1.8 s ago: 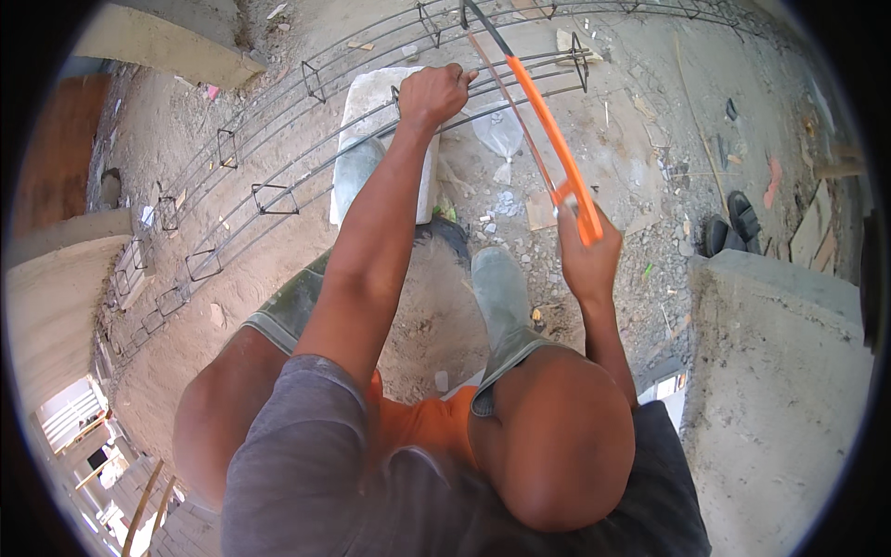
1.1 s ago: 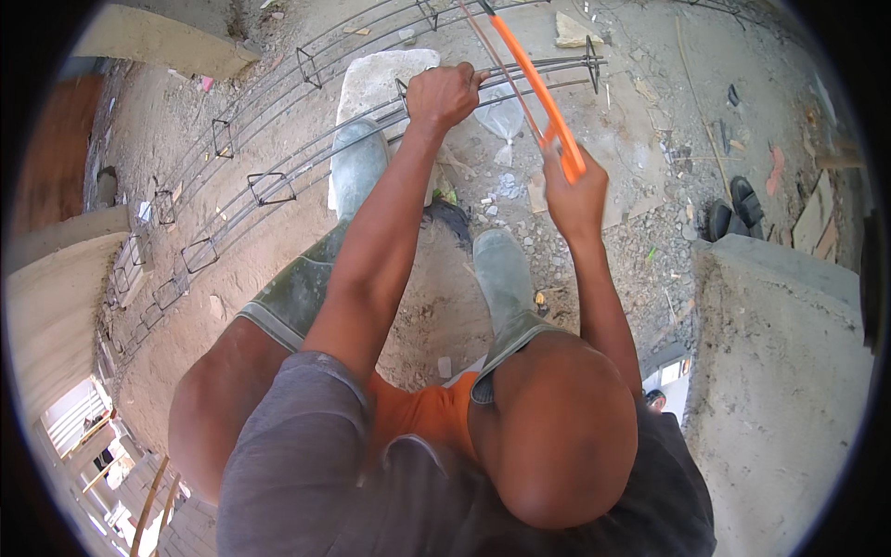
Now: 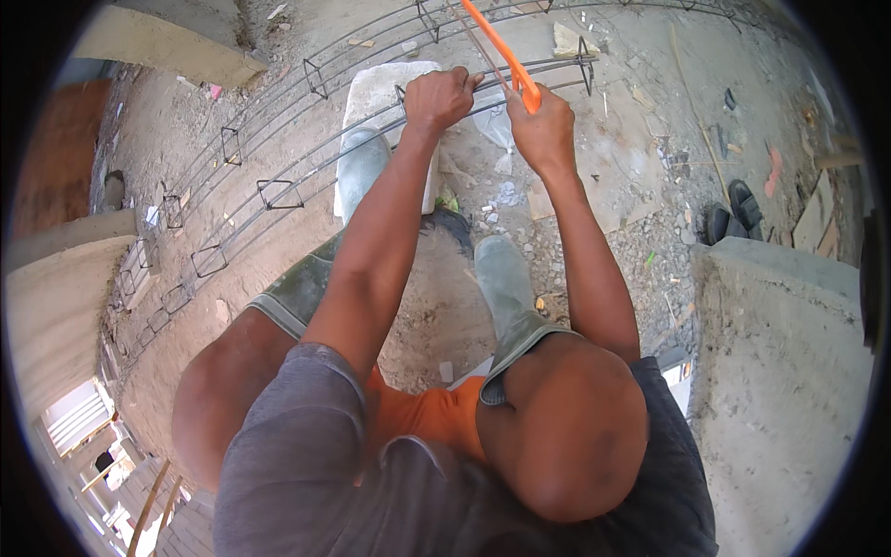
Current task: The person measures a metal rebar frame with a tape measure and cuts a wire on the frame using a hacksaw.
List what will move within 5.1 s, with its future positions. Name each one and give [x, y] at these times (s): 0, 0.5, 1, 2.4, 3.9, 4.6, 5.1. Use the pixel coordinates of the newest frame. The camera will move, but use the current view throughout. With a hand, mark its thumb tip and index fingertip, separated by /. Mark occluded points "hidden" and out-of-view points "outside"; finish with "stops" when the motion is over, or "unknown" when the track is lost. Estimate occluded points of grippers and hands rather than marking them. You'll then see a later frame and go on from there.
orange hacksaw: [494, 45] [483, 44] [523, 88] [503, 60] [567, 148] [623, 247] [599, 239]
long metal rebar frame: [317, 170] [312, 173] [309, 171] [320, 179] [317, 171] [318, 161] [332, 146]
square wire stirrup: [585, 65] [585, 70] [578, 68] [590, 76] [578, 61] [577, 56] [569, 55]
left hand: [480, 77]/[457, 87] [476, 80]/[455, 90] [480, 82]/[461, 90] [493, 98]/[472, 105] [468, 68]/[448, 78] [466, 67]/[448, 77] [456, 65]/[436, 68]
right hand: [519, 114]/[527, 121] [509, 105]/[519, 112] [558, 166]/[564, 177] [526, 131]/[535, 131] [584, 233]/[589, 235] [591, 307]/[603, 303] [554, 307]/[560, 300]

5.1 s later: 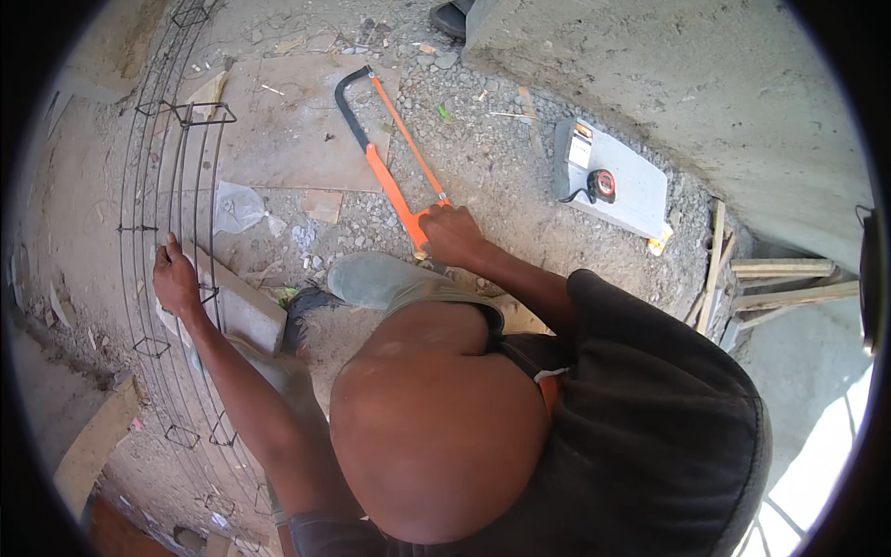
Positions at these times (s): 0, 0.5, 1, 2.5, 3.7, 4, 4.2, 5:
orange hacksaw: [393, 160] [402, 159] [388, 129] [240, 140] [210, 222] [207, 222] [197, 149] [190, 146]
long metal rebar frame: [198, 369] [204, 373] [208, 385] stops
left hand: [171, 234]/[172, 246] [175, 221]/[175, 235] [176, 235]/[178, 254] [154, 252]/[150, 263] [145, 295]/[136, 296] [149, 295]/[139, 300] [145, 292]/[137, 297] [141, 291]/[137, 300]
right hand: [433, 240]/[430, 230] [450, 240]/[443, 229] [446, 194]/[455, 191] [303, 118]/[308, 128] [312, 209]/[306, 207] [300, 191]/[296, 189] [286, 161]/[282, 159] [269, 153]/[266, 150]

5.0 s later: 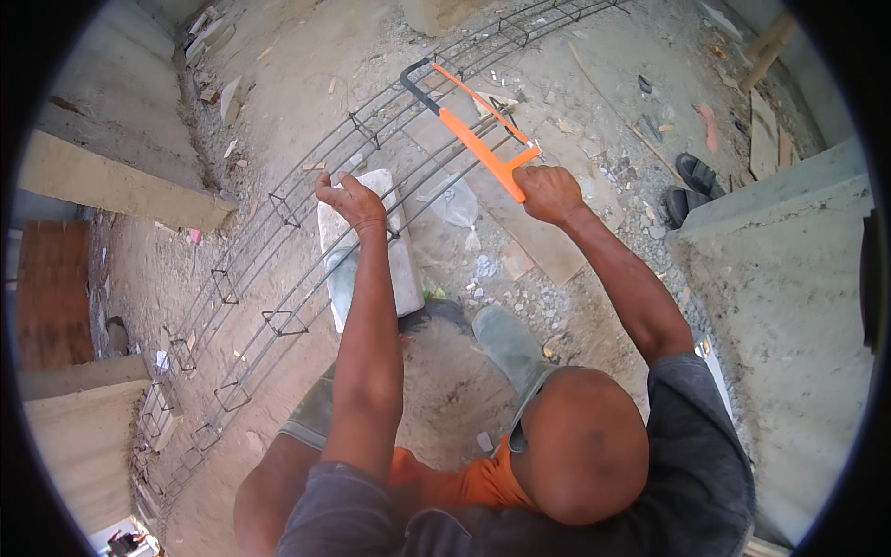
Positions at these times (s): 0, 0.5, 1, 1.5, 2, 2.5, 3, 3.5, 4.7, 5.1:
orange hacksaw: [473, 130] [455, 130] [457, 136] [486, 138] [511, 166] [460, 188] [469, 130] [504, 124] [478, 186] [500, 204]
square wire stirrup: [501, 121] [503, 119] [501, 120] [497, 115] [505, 120] [495, 111] stops
left hand: [339, 175]/[323, 176] [340, 173]/[317, 174] [348, 167]/[329, 167] [409, 178]/[391, 194] [404, 177]/[391, 193] [387, 172]/[380, 185] [382, 173]/[381, 180] [356, 172]/[347, 163] [412, 161]/[402, 171] [416, 162]/[406, 174]
right hand: [521, 193]/[520, 189] [510, 193]/[508, 190] [512, 208]/[512, 202] [541, 213]/[539, 206] [560, 247]/[559, 240] [538, 251]/[536, 244] [528, 198]/[528, 192] [522, 189]/[535, 198] [525, 257]/[535, 270] [557, 278]/[562, 291]

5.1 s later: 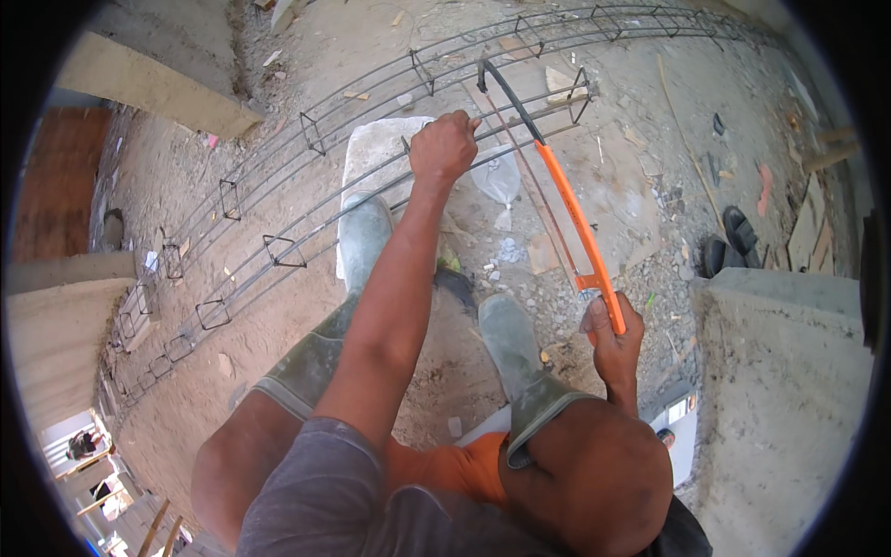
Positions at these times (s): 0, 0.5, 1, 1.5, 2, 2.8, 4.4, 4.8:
orange hacksaw: [560, 198] [533, 150] [514, 128] [528, 166] [547, 180] [615, 289] stops
long metal rebar frame: [323, 221] [320, 216] [323, 221] [314, 229] [329, 222] [321, 243] [356, 255] [366, 252]
square wire stirrup: [579, 95] [585, 86] [593, 96] [577, 96] [587, 90] [604, 115] [618, 142] [607, 139]
left hand: [477, 120]/[462, 129] [480, 123]/[464, 130] [480, 134]/[463, 140] [472, 135]/[454, 145] [474, 126]/[456, 133] [492, 152]/[470, 161] [516, 200]/[487, 209] [509, 199]/[477, 217]
right hand: [592, 296]/[591, 310] [578, 229]/[581, 246] [547, 196]/[555, 210] [551, 228]/[553, 244] [592, 286]/[591, 291] [606, 167]/[594, 166] [650, 189]/[649, 181] [625, 97]/[595, 99]

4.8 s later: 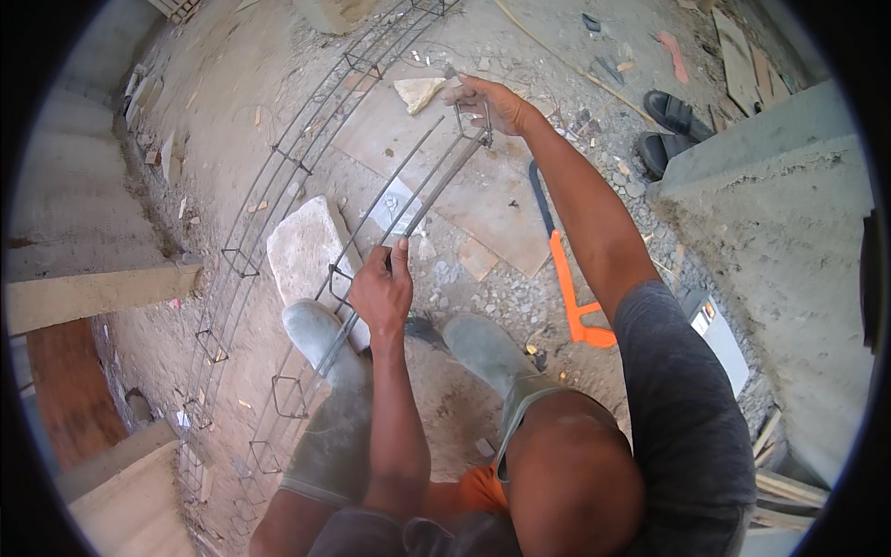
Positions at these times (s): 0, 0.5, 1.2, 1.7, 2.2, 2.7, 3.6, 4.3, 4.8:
square wire stirrup: [473, 120] [506, 122] [471, 162] [500, 115] [516, 145] [514, 146] [510, 147] [499, 160] [495, 147]
left hand: [403, 241]/[390, 269] [403, 242]/[392, 266] [402, 233]/[391, 254] [394, 234]/[383, 262] [400, 231]/[392, 252] [431, 218]/[421, 234] [408, 224]/[399, 243] [403, 232]/[393, 248] [399, 232]/[390, 251]
right hand: [461, 71]/[442, 89] [501, 84]/[502, 104] [454, 198]/[461, 183] [509, 90]/[506, 104] [540, 136]/[534, 148] [559, 120]/[547, 125] [530, 138]/[493, 153] [514, 173]/[516, 148] [513, 160]/[499, 131]

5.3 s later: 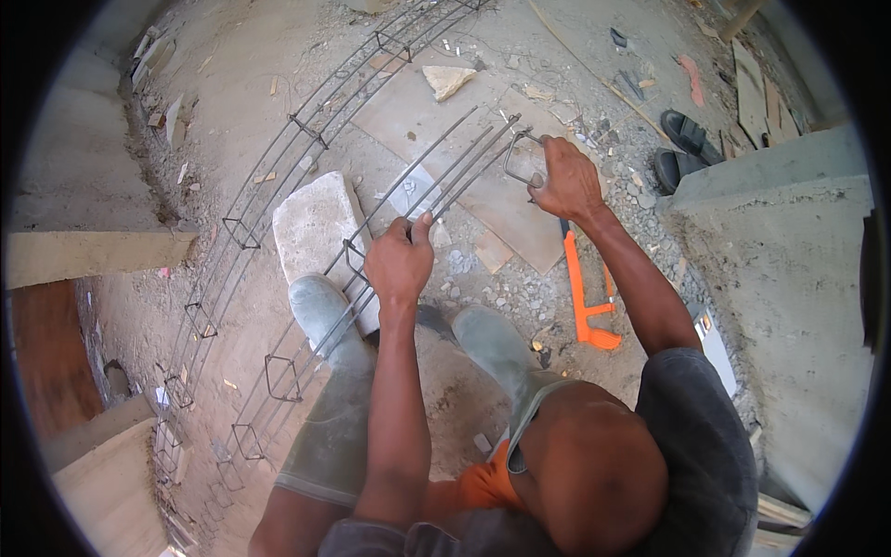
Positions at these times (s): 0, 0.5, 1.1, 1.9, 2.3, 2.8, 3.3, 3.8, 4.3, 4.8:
long metal rebar frame: [309, 334] [314, 332] [311, 334] [311, 334] [308, 336] [310, 332] [309, 335] [311, 329] [291, 326] [298, 328]
square wire stirrup: [528, 159] [543, 164] [542, 163] [551, 125] [522, 157] [543, 138] [532, 142] [532, 136] [490, 127] [501, 129]
left hand: [424, 215]/[409, 235] [425, 216]/[410, 237] [421, 215]/[405, 236] [423, 214]/[407, 233] [421, 216]/[405, 235] [435, 218]/[412, 237] [433, 216]/[410, 240] [433, 207]/[412, 236] [423, 201]/[400, 219] [425, 202]/[405, 224]
right hand: [540, 172]/[543, 143] [536, 181]/[517, 170] [541, 167]/[515, 165] [570, 105]/[564, 111] [525, 159]/[522, 171] [558, 144]/[561, 154] [489, 68]/[503, 75] [467, 60]/[478, 74] [495, 202]/[492, 191] [430, 190]/[426, 190]

